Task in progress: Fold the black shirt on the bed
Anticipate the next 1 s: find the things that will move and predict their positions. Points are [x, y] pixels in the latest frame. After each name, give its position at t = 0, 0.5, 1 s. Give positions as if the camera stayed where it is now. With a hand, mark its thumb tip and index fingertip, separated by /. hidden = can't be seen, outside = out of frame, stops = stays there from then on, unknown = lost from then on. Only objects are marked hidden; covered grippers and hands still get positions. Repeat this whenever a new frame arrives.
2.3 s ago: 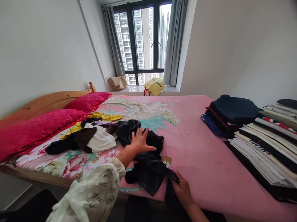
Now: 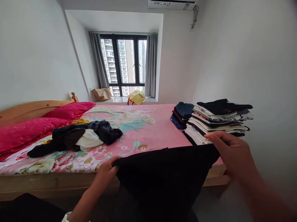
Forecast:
black T-shirt: [165, 176] [160, 135] [151, 188]
left hand: [120, 164]/[124, 162] [109, 139]/[115, 130] outside/[122, 217]
right hand: [207, 135]/[206, 137] [208, 120]/[207, 121] [193, 197]/[192, 200]

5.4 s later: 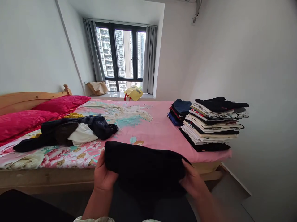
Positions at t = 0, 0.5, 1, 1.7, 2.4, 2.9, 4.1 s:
black T-shirt: [146, 166] [143, 149] [144, 163] [147, 148] [147, 159] [148, 158] [150, 115]
left hand: [106, 153]/[114, 148] [87, 149]/[93, 144] [85, 143]/[90, 139] [129, 159]/[132, 153] [122, 182]/[116, 186] [128, 176]/[126, 178] [117, 98]/[118, 95]

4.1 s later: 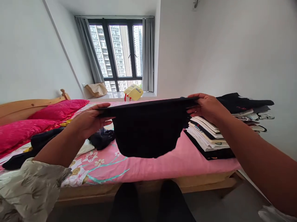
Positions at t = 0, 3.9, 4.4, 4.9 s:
black T-shirt: [148, 126] [144, 173] [146, 169] [146, 170]
right hand: [194, 99]/[189, 97] [176, 147]/[176, 147] [184, 150]/[185, 154] [182, 152]/[182, 157]

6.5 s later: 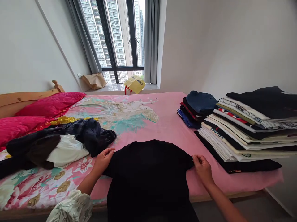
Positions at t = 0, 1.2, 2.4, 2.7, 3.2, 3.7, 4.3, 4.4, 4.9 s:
black T-shirt: [149, 180] [146, 165] [69, 143] [161, 156] [163, 168] [164, 171] [165, 174] stops
left hand: [114, 151]/[114, 149] [120, 128]/[118, 131] unknown
right hand: [190, 154]/[190, 155] [175, 126]/[174, 128] [148, 97]/[148, 97] [195, 125]/[196, 124] [211, 205]/[210, 201] [210, 204]/[205, 198] [208, 207]/[202, 202] [207, 206]/[202, 202] [210, 219]/[204, 215]

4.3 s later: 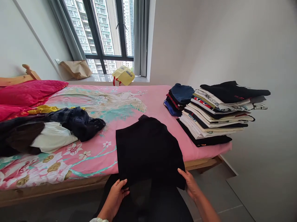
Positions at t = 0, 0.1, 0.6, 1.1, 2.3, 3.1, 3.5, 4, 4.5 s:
black T-shirt: [148, 152] [149, 153] [149, 154] [149, 154] [145, 141] [143, 139] [141, 141] [144, 137] [147, 140]
left hand: [128, 180]/[124, 180] [128, 180]/[124, 180] [129, 186]/[123, 184] [130, 193]/[128, 182] [125, 150]/[121, 155] [121, 148]/[120, 149] [124, 153]/[119, 151] [146, 138]/[149, 140] [144, 137]/[148, 139]
right hand: [178, 169]/[175, 167] [178, 168]/[175, 168] [179, 176]/[176, 175] [185, 178]/[184, 167] [174, 134]/[174, 139] [176, 140]/[176, 141] [163, 136]/[158, 135] [161, 135]/[158, 135] [166, 139]/[162, 137]

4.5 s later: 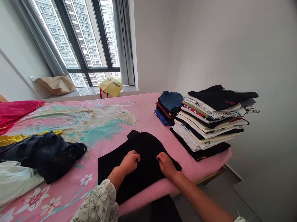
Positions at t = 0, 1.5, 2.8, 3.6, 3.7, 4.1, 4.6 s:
black T-shirt: [139, 163] [135, 165] [135, 171] [135, 171] [135, 169] [135, 174] [136, 174]
left hand: [134, 163]/[140, 164] [105, 211]/[113, 197] [103, 159]/[102, 154] [103, 162]/[105, 159] [104, 160]/[105, 160] [98, 186]/[107, 180] [114, 190]/[115, 178]
right hand: [161, 160]/[156, 159] [177, 164]/[179, 167] [137, 136]/[135, 132] [135, 134]/[134, 133] [137, 134]/[136, 133] [158, 156]/[152, 155] [162, 165]/[156, 166]

